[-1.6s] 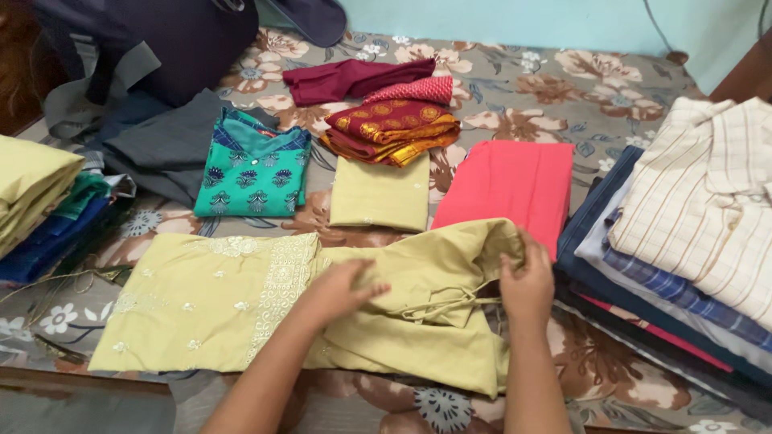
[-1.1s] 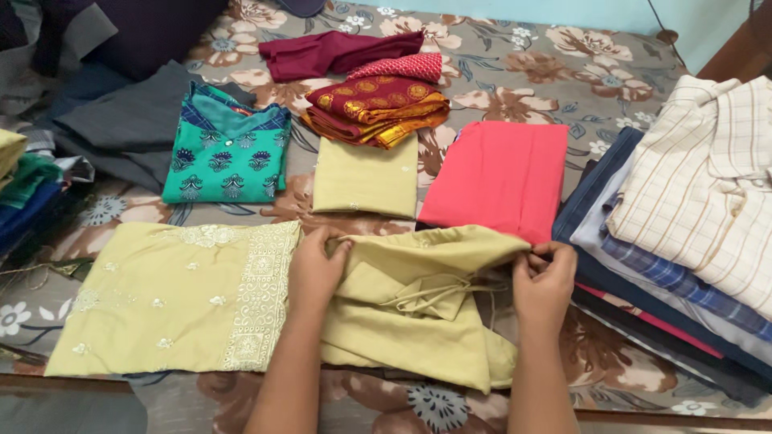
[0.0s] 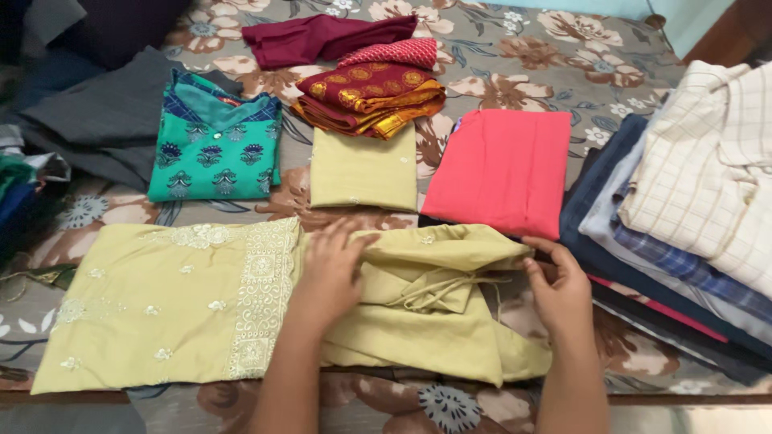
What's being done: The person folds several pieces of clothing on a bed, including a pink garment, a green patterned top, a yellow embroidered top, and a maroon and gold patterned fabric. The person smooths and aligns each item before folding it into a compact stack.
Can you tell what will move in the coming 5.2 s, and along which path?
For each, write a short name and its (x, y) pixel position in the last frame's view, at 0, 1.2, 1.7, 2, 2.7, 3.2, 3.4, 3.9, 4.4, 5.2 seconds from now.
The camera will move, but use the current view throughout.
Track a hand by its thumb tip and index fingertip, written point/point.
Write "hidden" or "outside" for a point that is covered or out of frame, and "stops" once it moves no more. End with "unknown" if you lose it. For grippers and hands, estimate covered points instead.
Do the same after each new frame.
yellow embroidered top: (293, 306) (312, 295) (310, 296) (302, 299) (303, 297) (306, 296) (307, 298) (308, 298) (305, 297) (324, 297)
left hand: (358, 270)/(376, 237) (464, 338)/(473, 295) (424, 303)/(406, 270) (408, 290)/(387, 224) (350, 240)/(349, 232) (349, 238)/(340, 234) (346, 239)/(341, 237) (328, 290)/(349, 289) (436, 280)/(410, 248) (407, 280)/(368, 245)
right hand: (527, 260)/(525, 244) (543, 309)/(535, 292) (547, 333)/(555, 293) (565, 319)/(557, 300) (496, 273)/(498, 251) (397, 313)/(398, 300) (379, 323)/(373, 300) (479, 285)/(484, 277) (430, 282)/(435, 249) (595, 288)/(566, 269)

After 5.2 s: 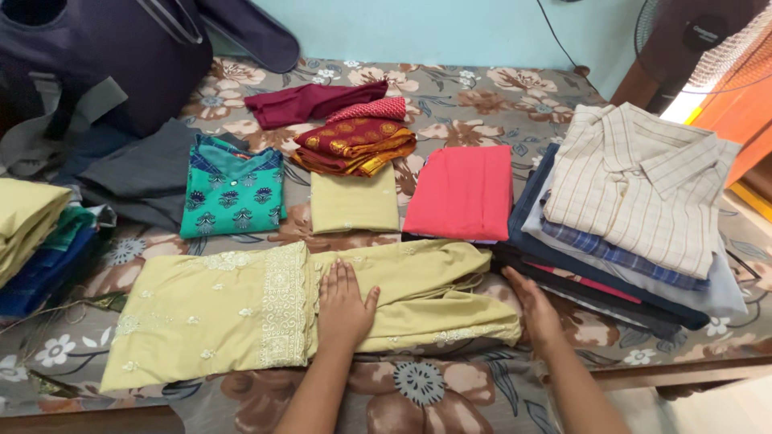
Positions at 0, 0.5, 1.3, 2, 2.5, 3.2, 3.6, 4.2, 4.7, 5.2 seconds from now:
yellow embroidered top: (309, 307) (309, 308) (308, 306) (341, 305) (330, 308) (375, 309) (398, 303) (391, 313) (319, 310) (364, 300)
left hand: (376, 287)/(343, 262) (375, 289)/(344, 264) (372, 293)/(344, 267) (326, 324)/(276, 290) (307, 299)/(291, 299) (488, 321)/(482, 308) (411, 326)/(405, 287) (280, 297)/(283, 297) (193, 267)/(200, 262) (399, 280)/(401, 257)
right hand: (527, 280)/(507, 270) (495, 362)/(484, 353) (432, 269)/(426, 264) (470, 272)/(466, 261) (537, 319)/(606, 320) (518, 323)/(545, 299) (405, 290)/(408, 266) (330, 327)/(338, 292) (251, 313)/(248, 300) (409, 271)/(392, 266)

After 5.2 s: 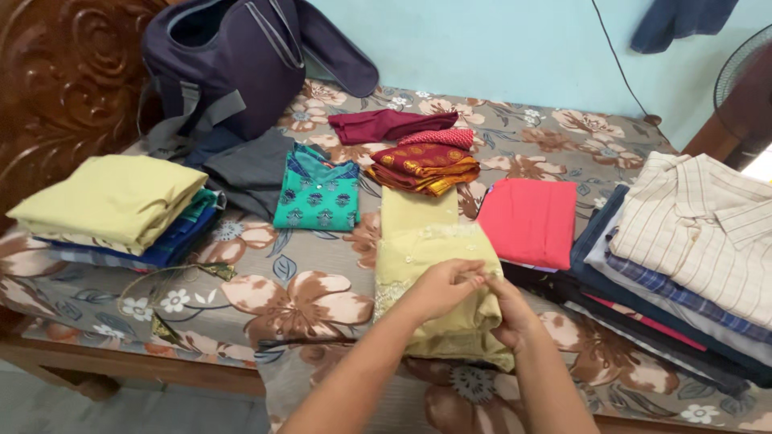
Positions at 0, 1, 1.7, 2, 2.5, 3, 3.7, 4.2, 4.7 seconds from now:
yellow embroidered top: (440, 295) (444, 292) (444, 311) (436, 313) (436, 321) (438, 321) (443, 313) (440, 319) (438, 320)
left hand: (476, 279)/(477, 261) (427, 267)/(420, 252) (439, 333)/(440, 315) (380, 258)/(373, 253) (403, 253)/(405, 252) (439, 235)/(427, 234) (439, 292)/(422, 266) (416, 310)/(389, 303) (402, 321)/(388, 302)
right hand: (484, 274)/(466, 269) (464, 301)/(474, 277) (520, 308)/(519, 295) (480, 276)/(487, 269) (482, 278)/(483, 262) (484, 275)/(486, 261) (452, 290)/(453, 262) (471, 316)/(501, 295) (462, 328)/(484, 302)

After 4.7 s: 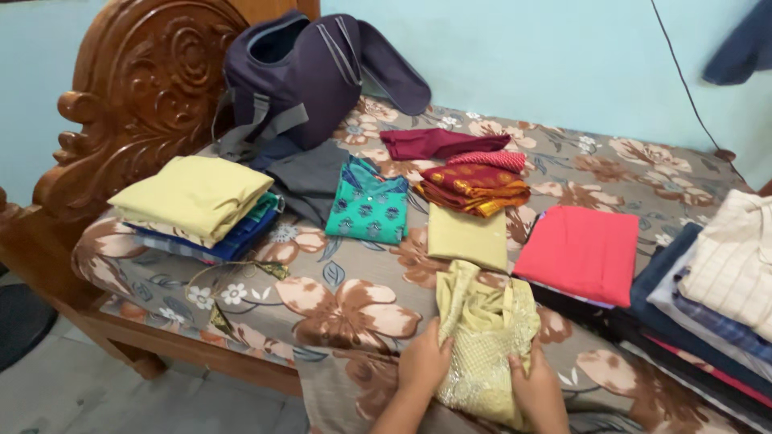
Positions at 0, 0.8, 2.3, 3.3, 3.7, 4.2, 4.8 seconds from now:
yellow embroidered top: (485, 344) (365, 197) stops
plain yellow folded cloth: (468, 236) (468, 236) (448, 317) (419, 307) (382, 328) (428, 308) (444, 322)
left hand: (452, 340)/(437, 319) (361, 247)/(336, 225) (387, 285)/(377, 270) (303, 269)/(348, 274) (331, 313)/(321, 290) (381, 276)/(372, 244) (438, 319)/(430, 288)
right hand: (512, 354)/(536, 330) (400, 260)/(404, 243) (497, 321)/(512, 312) (397, 277)/(408, 264) (445, 318)/(462, 285) (492, 319)/(490, 290) (506, 347)/(515, 318)

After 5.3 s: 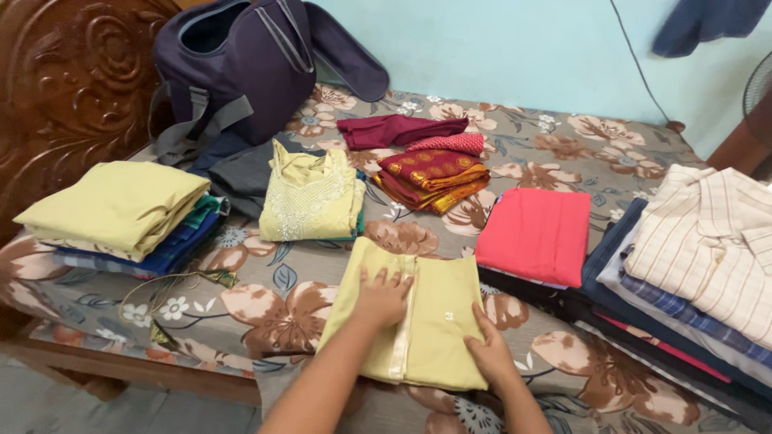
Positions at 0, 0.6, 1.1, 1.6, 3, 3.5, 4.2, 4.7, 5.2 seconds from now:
plain yellow folded cloth: (408, 317) (405, 311) (365, 305) (366, 301) (299, 183) (306, 187) stops
left hand: (404, 298)/(406, 277) (421, 315)/(409, 283) (354, 297)/(349, 273) (344, 291)/(337, 283) (295, 205)/(282, 194) (401, 272)/(387, 244) (404, 265)/(391, 238) (399, 263)/(392, 238) (398, 257)/(379, 229)
right hand: (465, 338)/(475, 306) (460, 323)/(468, 284) (380, 340)/(368, 313) (367, 375)/(363, 343) (438, 319)/(443, 296) (420, 289)/(432, 263) (424, 214)/(428, 187) (432, 201)/(431, 189) (425, 221)/(423, 212)

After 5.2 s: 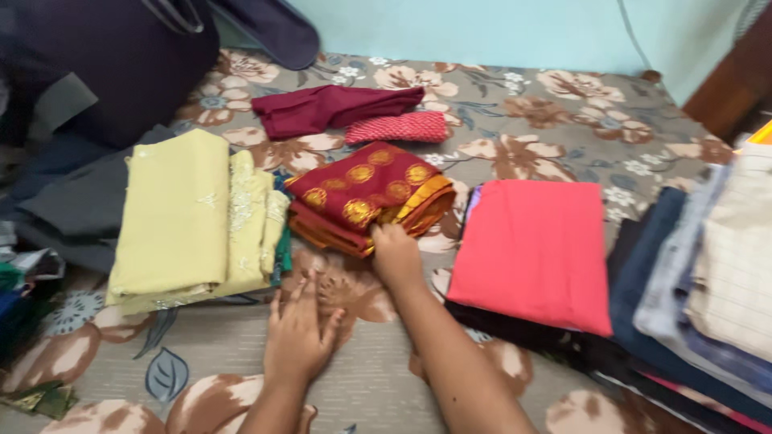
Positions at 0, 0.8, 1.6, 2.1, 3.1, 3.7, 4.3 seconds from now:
maroon and gold patterned fabric: (368, 198) (389, 313) outside outside outside outside outside
left hand: (341, 312)/(309, 271) (333, 363)/(321, 327) outside outside outside outside/(344, 416) outside
right hand: (379, 244)/(374, 230) (422, 376)/(412, 353) outside outside outside outside outside/(562, 422)

